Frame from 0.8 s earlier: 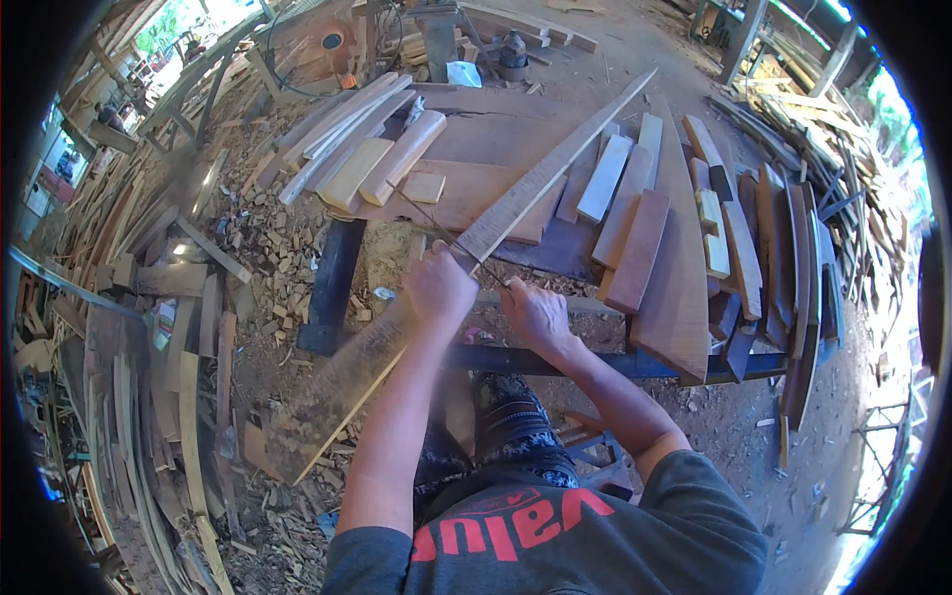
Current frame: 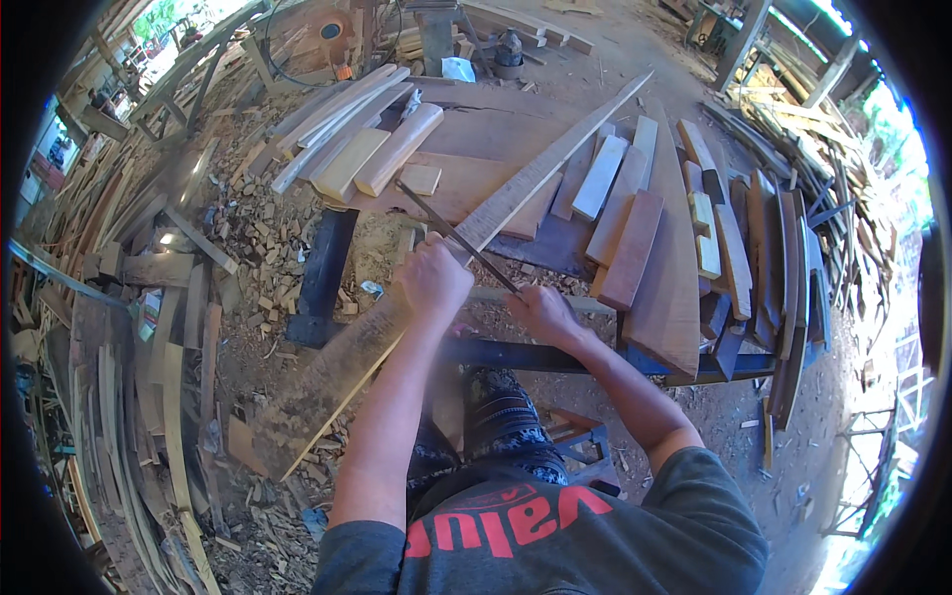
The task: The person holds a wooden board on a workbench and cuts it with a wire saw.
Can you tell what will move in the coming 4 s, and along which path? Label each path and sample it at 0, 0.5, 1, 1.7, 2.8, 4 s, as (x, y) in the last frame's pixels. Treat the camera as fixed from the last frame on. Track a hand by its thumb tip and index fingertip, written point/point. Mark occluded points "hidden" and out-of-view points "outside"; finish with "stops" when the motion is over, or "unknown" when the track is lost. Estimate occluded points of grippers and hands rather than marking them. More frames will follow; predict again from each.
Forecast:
long tapered wooden board: (470, 238) (468, 239) (472, 237) (467, 240) (469, 238) (528, 191)
thin dark hand saw: (461, 241) (461, 230) (464, 223) (445, 200) (468, 229) hidden
left hand: (451, 264)/(435, 249) (450, 263)/(438, 250) (453, 260)/(443, 247) (455, 260)/(441, 246) (451, 260)/(440, 246) (460, 302)/(435, 263)
right hand: (506, 296)/(520, 304) (505, 297)/(519, 303) (502, 285)/(515, 291) (488, 270)/(506, 286) (506, 293)/(529, 314) (528, 321)/(537, 324)

